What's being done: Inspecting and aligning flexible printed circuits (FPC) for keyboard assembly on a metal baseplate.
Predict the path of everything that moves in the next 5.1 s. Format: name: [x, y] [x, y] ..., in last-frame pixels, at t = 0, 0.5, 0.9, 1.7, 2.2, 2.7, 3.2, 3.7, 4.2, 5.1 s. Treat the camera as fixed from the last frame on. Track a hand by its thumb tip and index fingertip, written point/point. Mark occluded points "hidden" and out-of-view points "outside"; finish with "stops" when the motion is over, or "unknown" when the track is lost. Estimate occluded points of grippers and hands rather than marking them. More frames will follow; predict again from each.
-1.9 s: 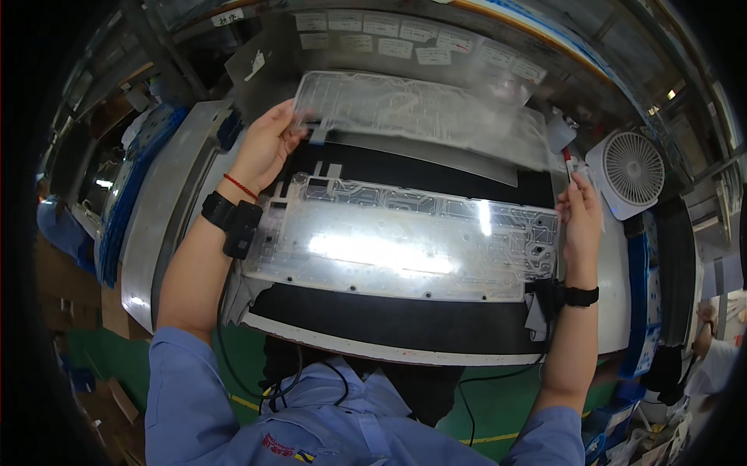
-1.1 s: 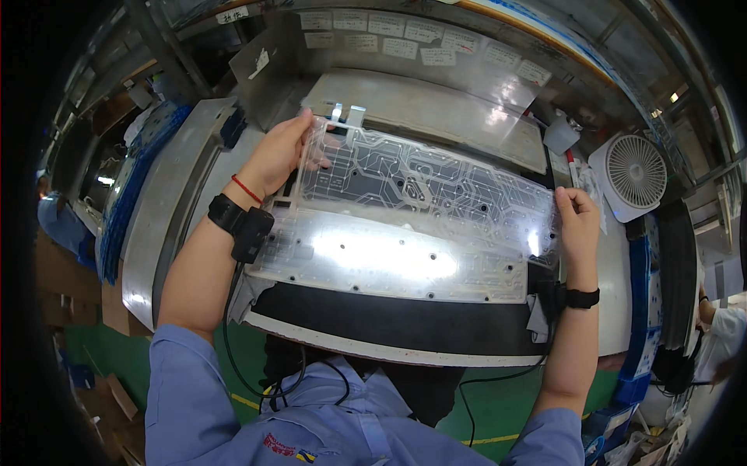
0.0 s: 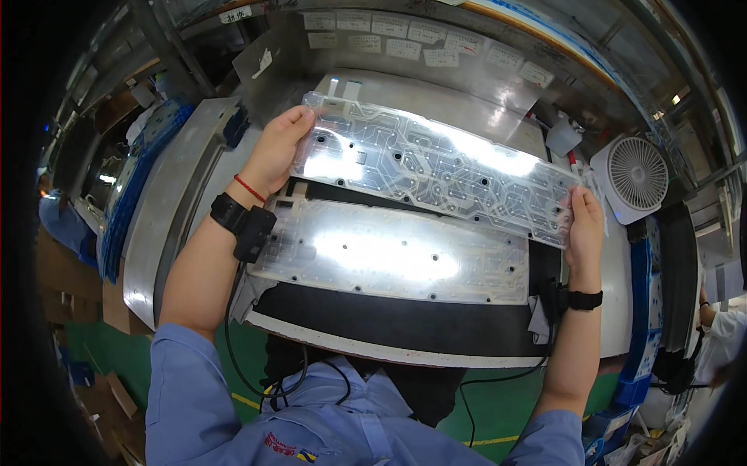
transparent keyboard circuit sheet: [439, 169] [438, 159] [441, 159] [443, 147] [439, 146] [444, 148] [442, 156] [451, 150] [458, 141] [432, 110]
left hand: [312, 113]/[328, 117] [310, 110]/[327, 111] [310, 112]/[325, 114] [308, 114]/[332, 109] [306, 115]/[321, 109] [303, 114]/[317, 107] [303, 114]/[310, 105] [303, 108]/[315, 93] [316, 116]/[334, 122] [296, 106]/[311, 111]
right hand: [579, 189]/[566, 191] [576, 190]/[565, 189] [578, 189]/[567, 188] [585, 189]/[573, 185] [583, 189]/[569, 185] [584, 187]/[571, 190] [584, 188]/[580, 180] [583, 193]/[582, 187] [587, 194]/[586, 189] [549, 199]/[543, 196]

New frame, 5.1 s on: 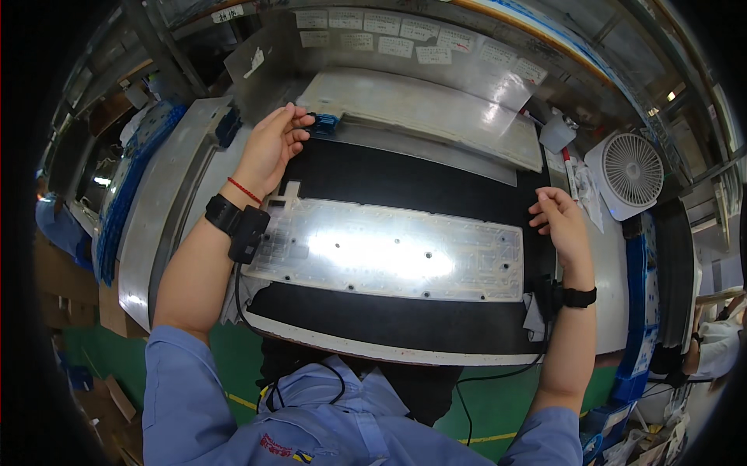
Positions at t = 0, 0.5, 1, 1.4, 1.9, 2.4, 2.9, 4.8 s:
transparent keyboard circuit sheet: [386, 252] [386, 252] [395, 251] [414, 197] [423, 171] [428, 156] [428, 157] [410, 196]
left hand: [288, 104]/[303, 110] [287, 104]/[302, 115] [286, 104]/[302, 115] [293, 105]/[316, 121] [311, 122]/[325, 122] [301, 113]/[320, 114] [299, 111]/[318, 114] [261, 97]/[296, 104]
right hand: [543, 195]/[537, 193] [534, 202]/[526, 197] [516, 235]/[510, 226] [550, 194]/[546, 191] [561, 189]/[554, 185] [567, 187]/[556, 189] [571, 186]/[559, 187] [548, 195]/[542, 188]

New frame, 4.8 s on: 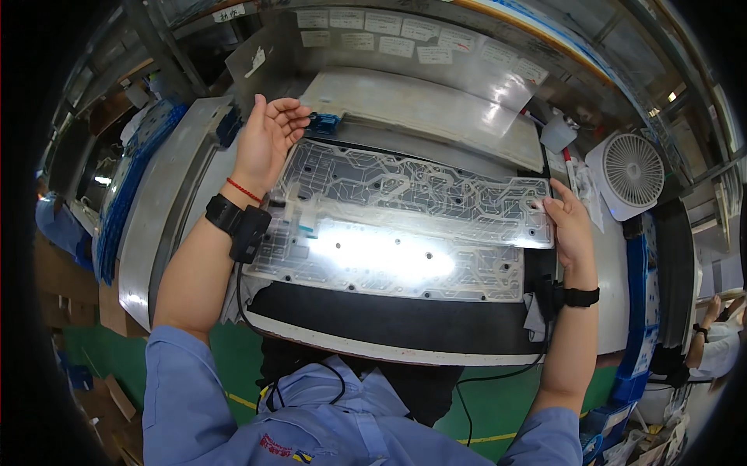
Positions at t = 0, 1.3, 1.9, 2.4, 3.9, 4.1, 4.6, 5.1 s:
transparent keyboard circuit sheet: [411, 196] [426, 106] stops
transparent keyboard circuit sheet: [388, 259] [388, 259] [388, 259] [396, 252] [425, 158] stops
left hand: [261, 97]/[296, 104] [285, 104]/[298, 101] [284, 106]/[297, 101] [282, 107]/[297, 102] [298, 114]/[313, 114] stops
right hand: [549, 196]/[543, 188] [547, 195]/[539, 195] [528, 210]/[526, 211] [523, 218]/[520, 215] [562, 187]/[552, 188] [565, 186]/[554, 189] stops

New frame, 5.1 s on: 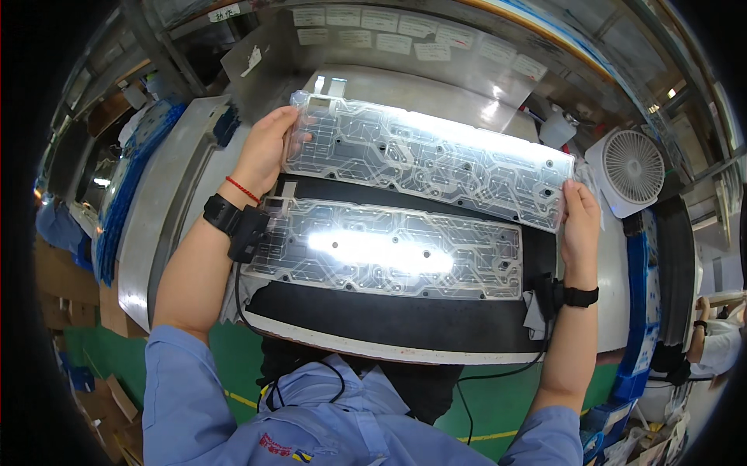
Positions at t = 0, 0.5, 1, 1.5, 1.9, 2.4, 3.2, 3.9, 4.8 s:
transparent keyboard circuit sheet: [425, 156] [426, 158] [425, 153] [425, 135] [418, 164] [413, 189] [441, 139] [423, 105] [423, 105]
left hand: [292, 112]/[305, 112] [291, 112]/[304, 113] [289, 110]/[303, 112] [267, 98]/[299, 104] [247, 97]/[290, 100] [260, 98]/[289, 100] [307, 117]/[318, 123] [286, 107]/[295, 102] [287, 107]/[299, 103]
right hand: [570, 183]/[557, 186] [571, 183]/[557, 184] [574, 184]/[560, 188] [589, 180]/[560, 191] [545, 196]/[542, 187] [550, 196]/[544, 188] [572, 186]/[567, 179] [509, 256]/[516, 225] [510, 266]/[519, 235]

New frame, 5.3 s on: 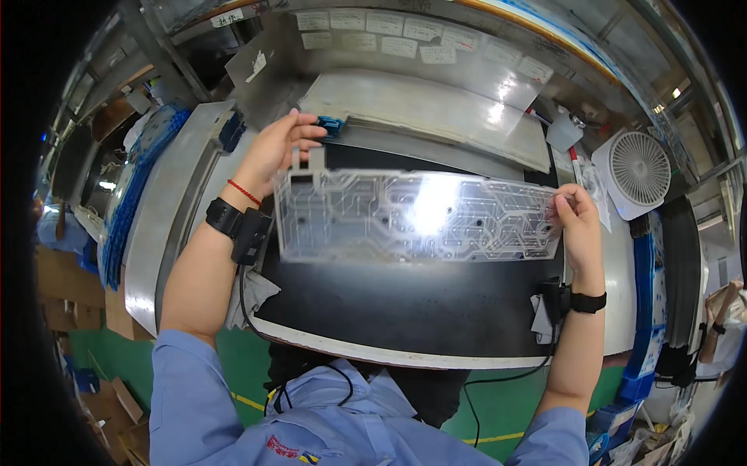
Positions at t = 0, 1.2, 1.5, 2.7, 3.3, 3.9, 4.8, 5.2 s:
transparent keyboard circuit sheet: [416, 216] [428, 159] [430, 148] [426, 164] [443, 147] stops
left hand: [295, 110]/[315, 117] [303, 119]/[320, 118] [287, 109]/[310, 114] [277, 105]/[306, 113] [310, 120]/[325, 125] stops
right hand: [557, 198]/[554, 195] [563, 189]/[555, 193] [572, 187]/[561, 192] [573, 190]/[571, 185] [579, 188]/[574, 182] stops

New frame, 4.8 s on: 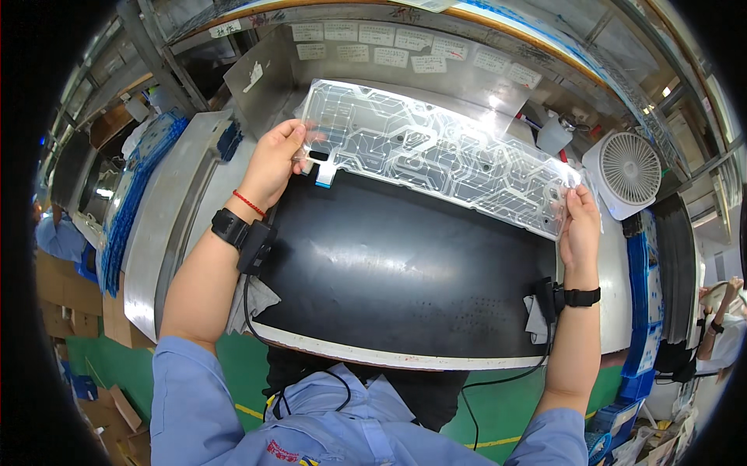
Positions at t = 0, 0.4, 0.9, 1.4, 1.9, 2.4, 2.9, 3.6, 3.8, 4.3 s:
transparent keyboard circuit sheet: [437, 151] [438, 152] [439, 153] [424, 117] stops
left hand: [302, 126]/[317, 126] [303, 126]/[318, 128] [306, 128]/[318, 130] [284, 118]/[299, 117] [337, 126]/[341, 120] [413, 131]/[413, 115] [414, 135]/[411, 105] [413, 131]/[402, 99] [415, 135]/[407, 102] [412, 130]/[400, 101]
right hand: [573, 191]/[567, 183] [574, 190]/[568, 184] [576, 189]/[572, 179] [581, 189]/[574, 177] [572, 185]/[564, 177] [569, 182]/[561, 174] [567, 182]/[560, 176] [562, 183]/[554, 178] stops

